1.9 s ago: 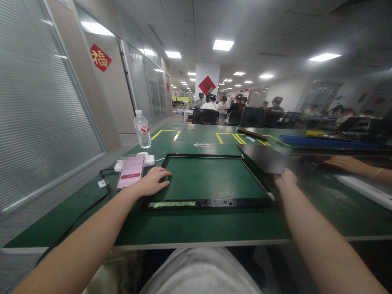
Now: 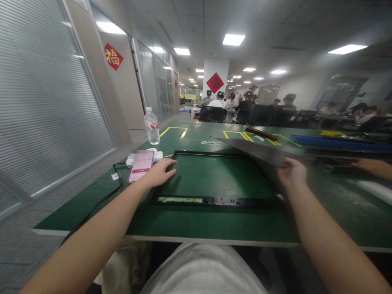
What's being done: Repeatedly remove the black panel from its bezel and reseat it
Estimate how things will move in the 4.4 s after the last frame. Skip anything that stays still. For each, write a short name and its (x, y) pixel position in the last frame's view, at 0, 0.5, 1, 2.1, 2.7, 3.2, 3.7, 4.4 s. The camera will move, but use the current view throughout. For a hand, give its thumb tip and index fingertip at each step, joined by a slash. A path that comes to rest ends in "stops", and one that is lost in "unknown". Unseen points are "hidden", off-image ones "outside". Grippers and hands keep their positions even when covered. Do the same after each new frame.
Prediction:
black flat panel: (257, 151) (234, 154) (218, 157) (211, 165) (213, 166) (214, 166) (215, 168) (216, 169)
left hand: (178, 171)/(179, 165) (164, 148)/(174, 154) (165, 155)/(169, 148) (168, 160)/(166, 152) (170, 162)/(169, 155) (172, 163)/(169, 156) (172, 165)/(170, 158) (177, 168)/(172, 163)
right hand: (284, 160)/(288, 156) (284, 158)/(281, 154) (266, 163)/(262, 162) (264, 166)/(263, 164) (266, 164)/(264, 164) (267, 163)/(264, 164) (266, 164)/(264, 166) (265, 168)/(263, 168)

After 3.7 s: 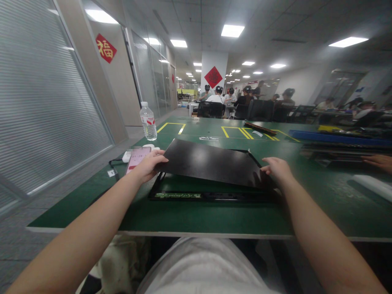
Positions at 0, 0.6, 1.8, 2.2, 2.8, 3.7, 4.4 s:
left hand: (169, 161)/(167, 154) (174, 165)/(169, 159) (176, 168)/(172, 160) (176, 169)/(172, 160) (176, 169)/(172, 160) stops
right hand: (263, 160)/(262, 161) (262, 163)/(261, 163) (264, 166)/(259, 164) stops

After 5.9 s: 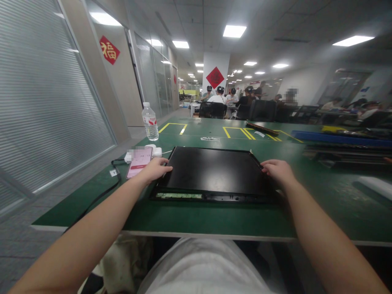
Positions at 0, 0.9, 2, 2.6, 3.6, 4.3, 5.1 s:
left hand: (174, 170)/(172, 166) (174, 172)/(172, 170) (177, 181)/(179, 167) (172, 192)/(183, 171) (177, 179)/(181, 168) (165, 170)/(173, 168) (166, 170)/(172, 166)
right hand: (265, 167)/(261, 166) (264, 166)/(260, 166) (263, 167)/(258, 166) (259, 170)/(254, 169) (261, 168)/(255, 167) (263, 172)/(259, 172) (266, 175)/(259, 171)

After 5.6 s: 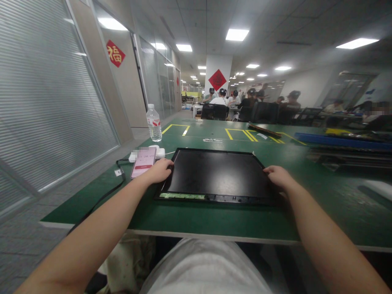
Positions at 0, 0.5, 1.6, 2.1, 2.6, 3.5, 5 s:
black flat panel: (218, 171) (216, 173) (219, 173) (215, 179) (214, 181) (214, 175) (216, 171)
left hand: (168, 169)/(174, 165) (170, 168)/(178, 160) (180, 168)/(178, 167) (174, 172)/(177, 167) (173, 175)/(175, 170) unknown

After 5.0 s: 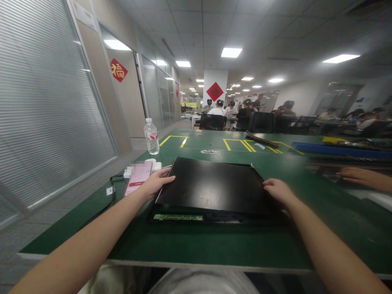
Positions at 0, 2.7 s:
black flat panel: (214, 185) (278, 166)
left hand: (178, 179)/(177, 169) (167, 188)/(179, 181)
right hand: (266, 188)/(261, 186) (303, 173)/(309, 172)

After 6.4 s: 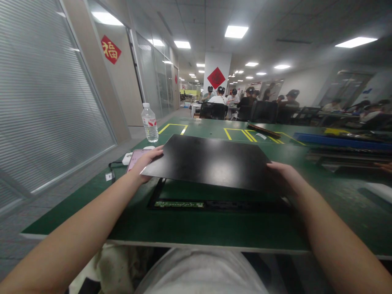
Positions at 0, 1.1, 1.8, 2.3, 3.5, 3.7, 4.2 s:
black flat panel: (214, 161) (211, 168) (211, 171) stops
left hand: (165, 152)/(170, 146) (168, 157)/(169, 151) (172, 162)/(169, 156) (172, 163)/(169, 157) (173, 162)/(169, 155) (174, 164)/(170, 157) (175, 164)/(172, 157)

